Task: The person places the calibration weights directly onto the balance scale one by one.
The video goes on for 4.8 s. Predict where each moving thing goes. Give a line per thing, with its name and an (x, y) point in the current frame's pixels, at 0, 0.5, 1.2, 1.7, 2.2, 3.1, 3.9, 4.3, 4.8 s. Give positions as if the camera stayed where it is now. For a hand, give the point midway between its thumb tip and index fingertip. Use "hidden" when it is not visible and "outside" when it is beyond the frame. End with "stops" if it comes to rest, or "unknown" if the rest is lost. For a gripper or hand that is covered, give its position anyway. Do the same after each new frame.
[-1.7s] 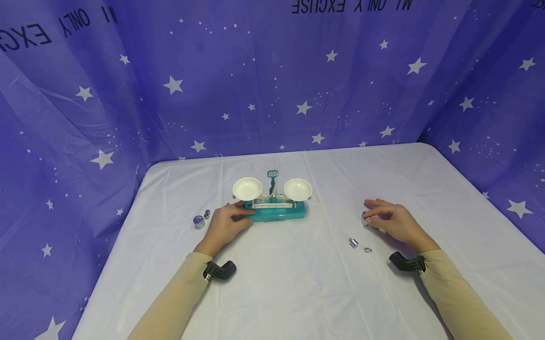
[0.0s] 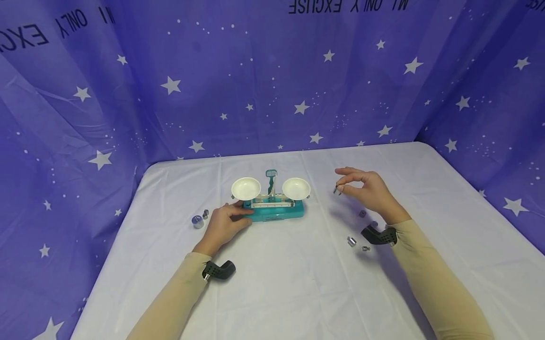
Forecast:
large silver calibration weight: (338, 191) (309, 181) (294, 180) (290, 188) stops
right hand: (336, 188) (308, 176) (292, 175) (287, 182) (287, 184) (287, 185) (287, 184) (293, 182) (351, 185)

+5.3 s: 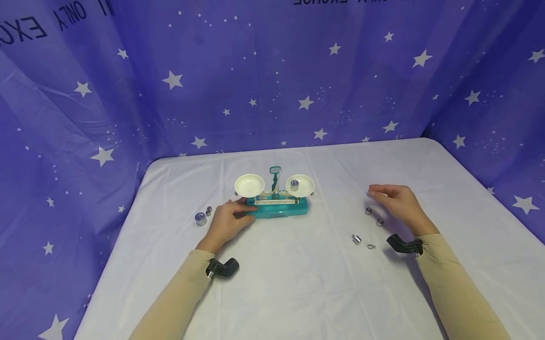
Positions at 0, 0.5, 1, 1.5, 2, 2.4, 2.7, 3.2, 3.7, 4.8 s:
small silver calibration weight: (368, 211) (368, 211) (368, 211) (367, 211) (367, 212) (366, 211) (365, 211) (357, 204) (331, 179) (298, 180)
right hand: (369, 191) (368, 201) (367, 208) (366, 210) (366, 210) (365, 211) (365, 209) (356, 203) (329, 179) (297, 178)

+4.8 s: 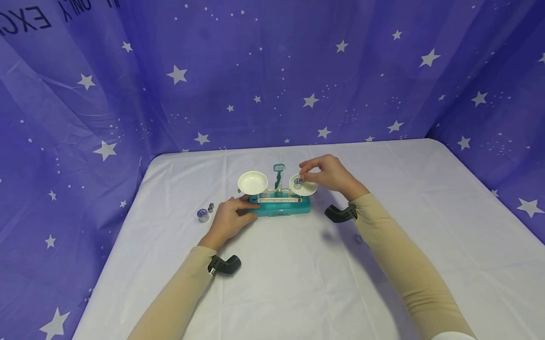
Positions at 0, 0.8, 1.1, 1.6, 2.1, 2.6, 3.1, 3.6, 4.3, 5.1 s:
right hand: (301, 177) (299, 176) (302, 172) (333, 171) (377, 188) (392, 206) (388, 212) (383, 219) stops

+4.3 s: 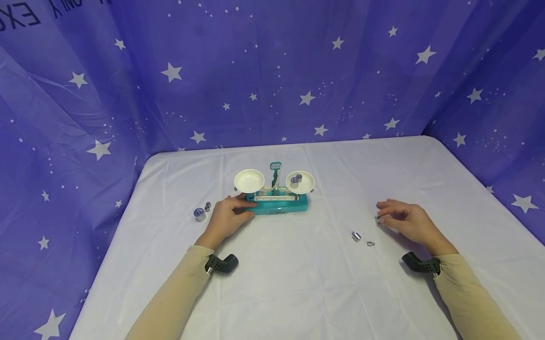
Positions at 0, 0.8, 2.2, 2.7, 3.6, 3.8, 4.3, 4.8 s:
small silver calibration weight: (378, 220) (378, 221) (380, 218) (367, 202) (312, 177) (308, 178) stops
right hand: (378, 218) (377, 219) (380, 215) (365, 200) (311, 174) (306, 176) (302, 177) (301, 177)

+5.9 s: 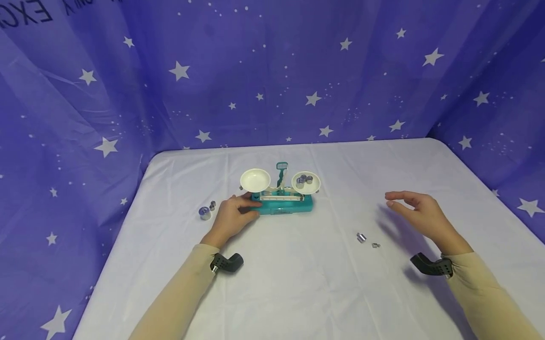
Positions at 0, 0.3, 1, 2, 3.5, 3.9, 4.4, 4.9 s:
tiny silver calibration weight: (376, 246) (376, 246) (376, 246) (376, 243) (373, 234) (372, 234) (372, 232) (355, 206)
right hand: (387, 200) (392, 209) (388, 216) (379, 246) (373, 235) (372, 234) (372, 232) (355, 206)

